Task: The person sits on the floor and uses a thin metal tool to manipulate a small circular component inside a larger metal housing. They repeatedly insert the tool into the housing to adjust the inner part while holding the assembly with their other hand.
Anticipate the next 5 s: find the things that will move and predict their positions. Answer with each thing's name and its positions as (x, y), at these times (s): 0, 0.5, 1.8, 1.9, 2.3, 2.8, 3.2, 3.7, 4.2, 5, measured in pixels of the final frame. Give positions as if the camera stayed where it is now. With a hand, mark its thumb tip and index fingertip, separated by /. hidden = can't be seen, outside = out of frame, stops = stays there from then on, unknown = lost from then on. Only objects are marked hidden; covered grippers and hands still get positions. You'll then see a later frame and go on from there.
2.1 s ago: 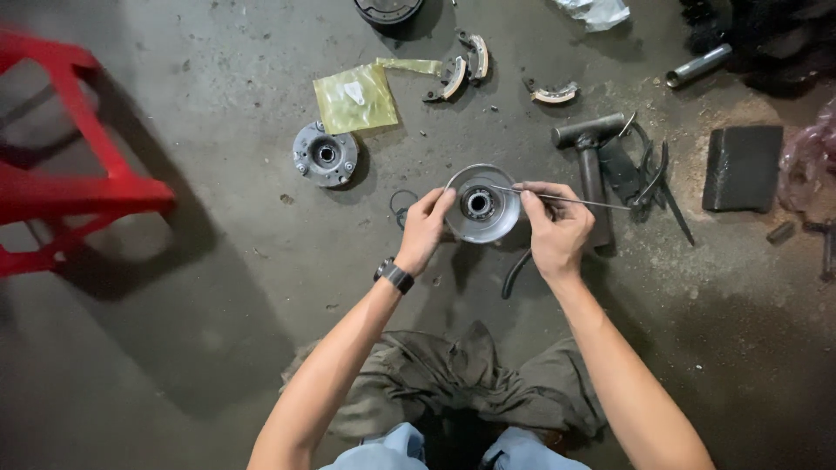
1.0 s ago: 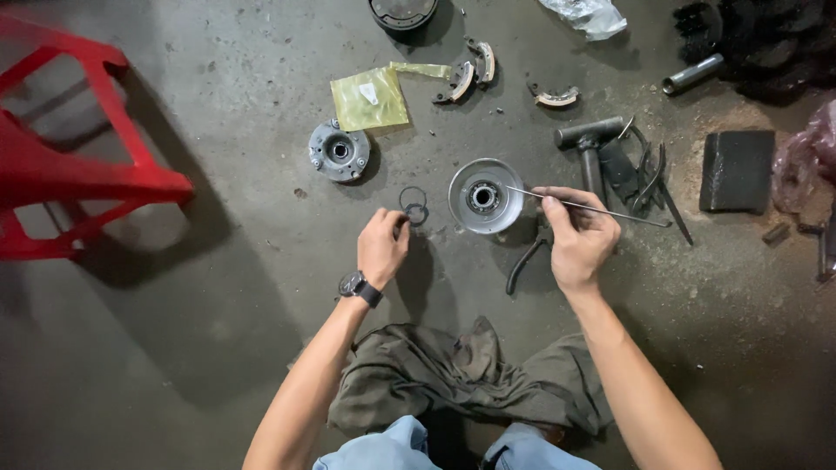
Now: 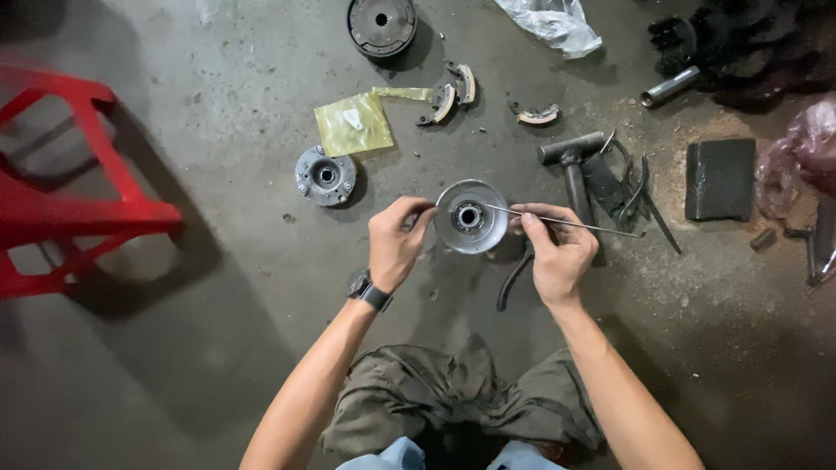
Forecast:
thin metal spoke tool: (562, 221) (563, 220) (537, 217) (537, 216) (537, 215) (535, 214) (545, 209) (542, 209) (538, 210) (544, 206)
left hand: (431, 212)/(428, 203) (457, 209)/(460, 197) (465, 212)/(466, 197) (467, 212)/(466, 196) (464, 209)/(458, 196) (465, 210)/(461, 200) (466, 209)/(462, 203) (463, 203)/(460, 195) (460, 195)/(463, 197) (467, 204)/(457, 177)
right hand: (531, 216)/(529, 207) (531, 212)/(528, 205) (505, 211)/(504, 203) (505, 211)/(504, 203) (507, 212)/(507, 206) (503, 212)/(503, 206) (513, 209)/(512, 204) (513, 207)/(512, 201) (506, 209)/(506, 203) (515, 206)/(514, 199)

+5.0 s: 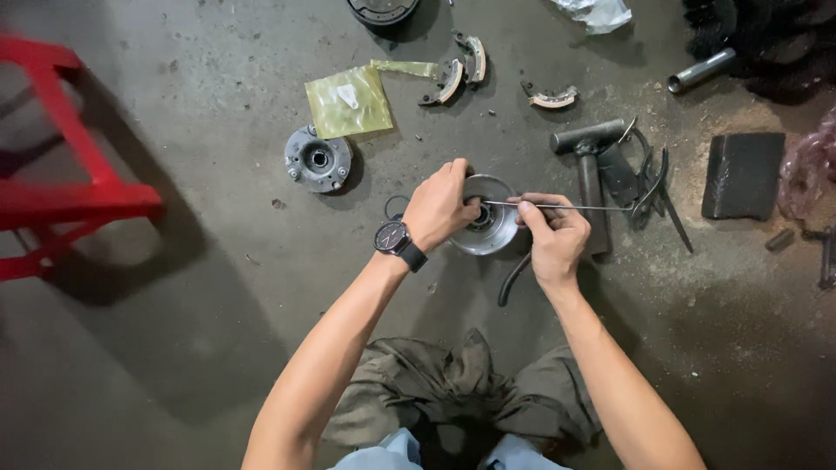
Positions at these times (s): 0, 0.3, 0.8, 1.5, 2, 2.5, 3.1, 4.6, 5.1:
thin metal spoke tool: (558, 206) (561, 206) (560, 207) (575, 209) (574, 210) (581, 213) (576, 212) (550, 215) (548, 213)
left hand: (477, 201)/(466, 173) (460, 191)/(456, 174) (448, 197)/(449, 189) (404, 244)/(403, 236) (405, 260)/(401, 251) (450, 211)/(450, 199) (476, 208)/(479, 193) (473, 201)/(466, 185) (476, 203)/(472, 192)
right hand: (527, 205)/(527, 198) (534, 203)/(533, 198) (531, 204)/(530, 199) (540, 207)/(539, 200) (541, 208)/(538, 202) (549, 209)/(548, 203) (543, 208)/(541, 202) (521, 211)/(519, 203) (515, 208)/(513, 203)

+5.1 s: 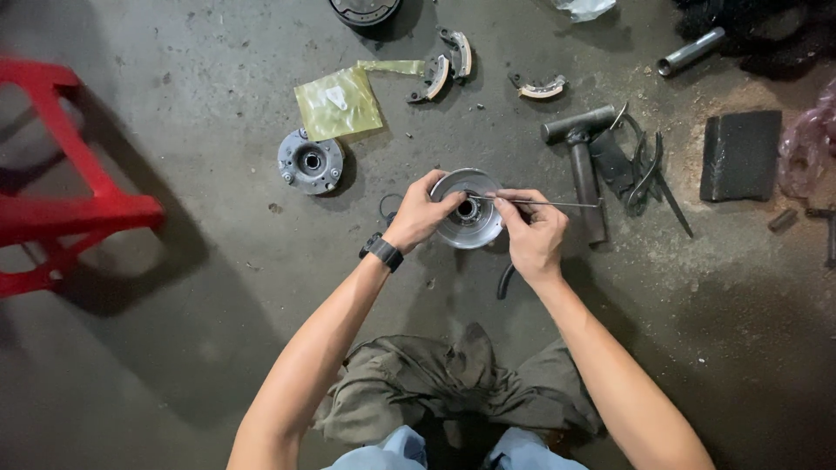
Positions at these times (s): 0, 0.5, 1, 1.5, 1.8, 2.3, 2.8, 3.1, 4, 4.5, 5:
thin metal spoke tool: (534, 201) (546, 196) (540, 193) (549, 196) (545, 198) (541, 197) (552, 202) (550, 204) (564, 198) (565, 198) (558, 198)
left hand: (463, 195)/(459, 182) (459, 186)/(452, 189) (460, 196)/(458, 186) (443, 179)/(443, 157) (446, 184)/(441, 160) (458, 192)/(448, 164) (434, 184)/(431, 171) (389, 215)/(382, 212) (400, 207)/(399, 195) (456, 191)/(455, 179) (457, 196)/(458, 181)
right hand: (500, 198)/(498, 193) (515, 194)/(514, 189) (511, 193)/(509, 189) (517, 193)/(517, 186) (514, 195)/(512, 186) (512, 197)/(511, 187) (518, 199)/(518, 192) (516, 200)/(516, 192) (530, 195)/(530, 188) stops

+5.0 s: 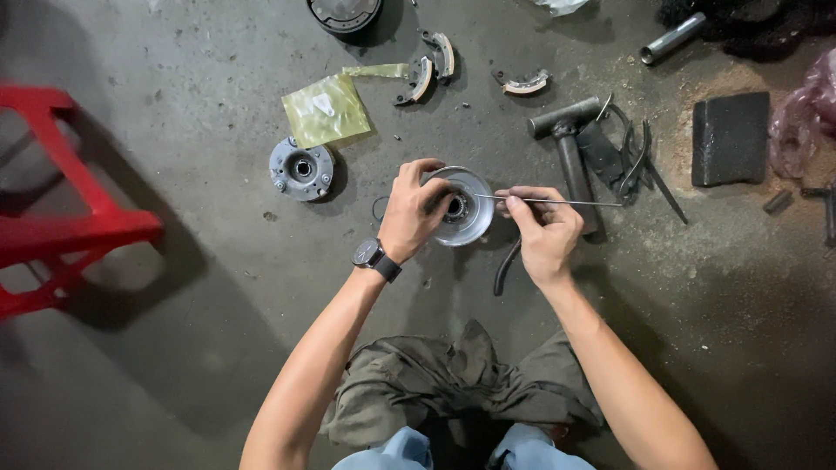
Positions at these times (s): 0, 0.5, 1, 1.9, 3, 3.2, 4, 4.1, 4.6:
thin metal spoke tool: (547, 201) (534, 202) (530, 200) (523, 196) (523, 194) (532, 191) (540, 195) stops
left hand: (449, 200)/(449, 185) (452, 203)/(456, 186) (453, 203)/(454, 186) (448, 191)/(436, 164) (454, 195)/(453, 173) (456, 194)/(452, 177) (447, 188)/(444, 157) (451, 190)/(450, 157) (451, 192)/(442, 165)
right hand: (515, 197)/(514, 192) (502, 198)/(501, 190) (500, 199)/(499, 190) (494, 195)/(492, 187) (488, 195)/(489, 190) (502, 190)/(502, 186) (509, 193)/(508, 185) stops

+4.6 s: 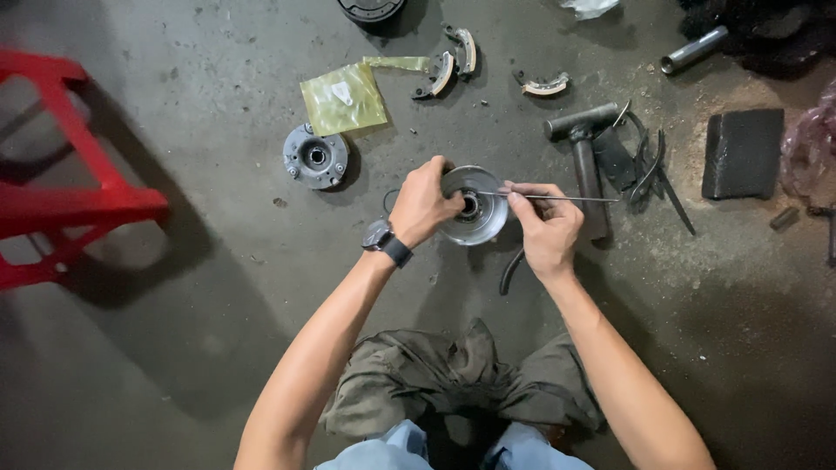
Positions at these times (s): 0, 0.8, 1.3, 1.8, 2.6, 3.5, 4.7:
thin metal spoke tool: (546, 196) (546, 192) (539, 194) (560, 184) (462, 182) (493, 176) (574, 197)
silver clutch drum housing: (470, 204) (489, 210) stops
left hand: (457, 195)/(448, 169) (385, 195)/(379, 189) (420, 232)/(412, 225) (403, 229)/(398, 226) (429, 214)/(431, 201) (422, 206)/(424, 187) (460, 205)/(456, 193)
right hand: (516, 194)/(515, 186) (511, 192)/(511, 185) (509, 190)/(508, 182) (533, 175)/(515, 180) (451, 207)/(442, 202) (474, 194)/(475, 182) (562, 196)/(553, 189)

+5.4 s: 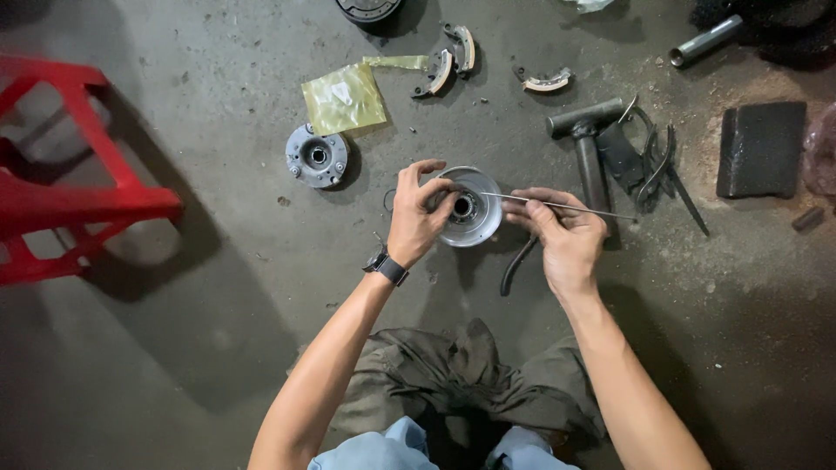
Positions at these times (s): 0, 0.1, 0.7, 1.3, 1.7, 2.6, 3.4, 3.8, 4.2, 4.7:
thin metal spoke tool: (559, 205) (549, 206) (540, 206) (533, 199) (533, 196) (539, 188) (538, 195) (542, 195) (544, 194) (542, 207)
left hand: (453, 198)/(453, 187) (455, 200)/(455, 188) (460, 203)/(459, 190) (459, 195)/(435, 167) (461, 196)/(453, 179) (460, 196)/(449, 192) (464, 198)/(461, 184) (467, 202)/(456, 158) (469, 203)/(468, 189) (473, 204)/(482, 184)
right hand: (533, 202)/(527, 193) (530, 204)/(526, 194) (515, 201)/(515, 198) (510, 196)/(511, 194) (510, 194)/(511, 194) (516, 188)/(520, 189) (514, 194)/(515, 193) stops

